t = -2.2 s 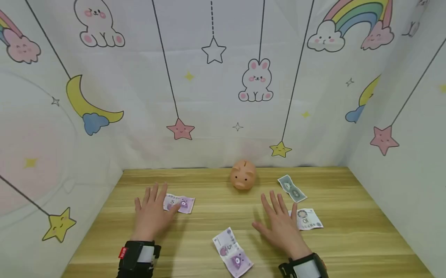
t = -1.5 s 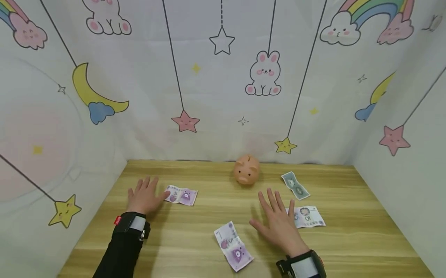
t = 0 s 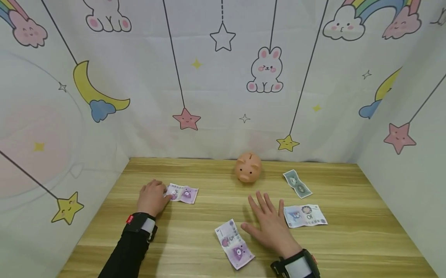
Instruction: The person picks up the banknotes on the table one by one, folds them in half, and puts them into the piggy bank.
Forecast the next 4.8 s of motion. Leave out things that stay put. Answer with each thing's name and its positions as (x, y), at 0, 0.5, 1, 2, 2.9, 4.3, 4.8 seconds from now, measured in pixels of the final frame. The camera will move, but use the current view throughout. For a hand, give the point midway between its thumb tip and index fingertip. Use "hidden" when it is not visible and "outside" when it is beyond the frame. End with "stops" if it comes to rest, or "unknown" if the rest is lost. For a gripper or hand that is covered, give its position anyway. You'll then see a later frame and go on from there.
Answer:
purple play banknote: (182, 194) (182, 196) (195, 181) (228, 183) (229, 183) (229, 181) (230, 179)
left hand: (166, 194) (168, 192) (180, 182) (209, 185) (211, 182) (209, 183) (216, 183)

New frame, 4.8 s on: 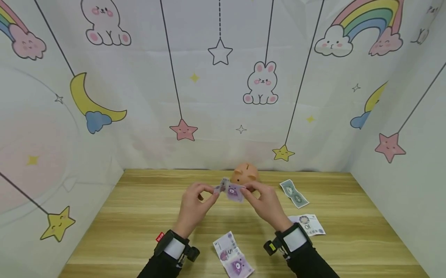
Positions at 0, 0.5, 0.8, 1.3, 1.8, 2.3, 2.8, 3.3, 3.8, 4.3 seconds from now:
left hand: (214, 193) (223, 195) (226, 195) (228, 195) (228, 195) (228, 196) (228, 194) (230, 196) (222, 185) (225, 187)

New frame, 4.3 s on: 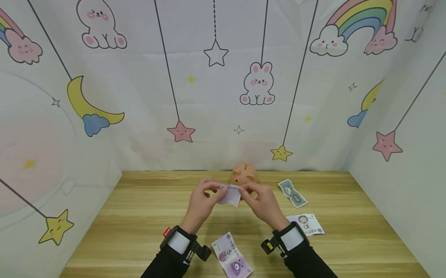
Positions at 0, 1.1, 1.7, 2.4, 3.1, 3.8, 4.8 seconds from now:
left hand: (223, 188) (220, 190) (223, 194) (224, 198) (224, 195) (224, 192) (231, 194)

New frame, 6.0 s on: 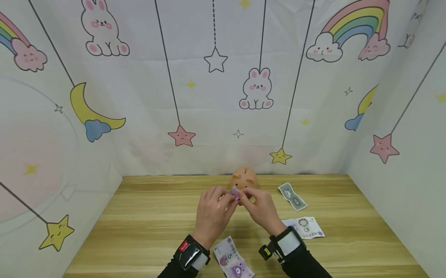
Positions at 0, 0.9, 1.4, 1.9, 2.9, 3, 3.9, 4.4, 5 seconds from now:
purple play banknote: (236, 195) (231, 204) (231, 203) (235, 202) (237, 200) stops
left hand: (232, 200) (227, 193) (228, 194) (230, 195) (229, 200) stops

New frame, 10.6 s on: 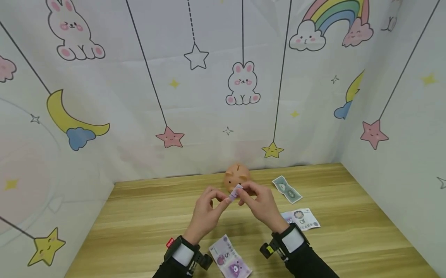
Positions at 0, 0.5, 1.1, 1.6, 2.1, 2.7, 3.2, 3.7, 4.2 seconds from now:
purple play banknote: (236, 192) (243, 174) (242, 162) (241, 162) (239, 162) (239, 164) (239, 167) (240, 167) hidden
left hand: (226, 199) (227, 181) (228, 173) stops
right hand: (233, 190) (241, 171) (239, 158) (239, 158) (236, 159) (236, 161) (236, 167) stops

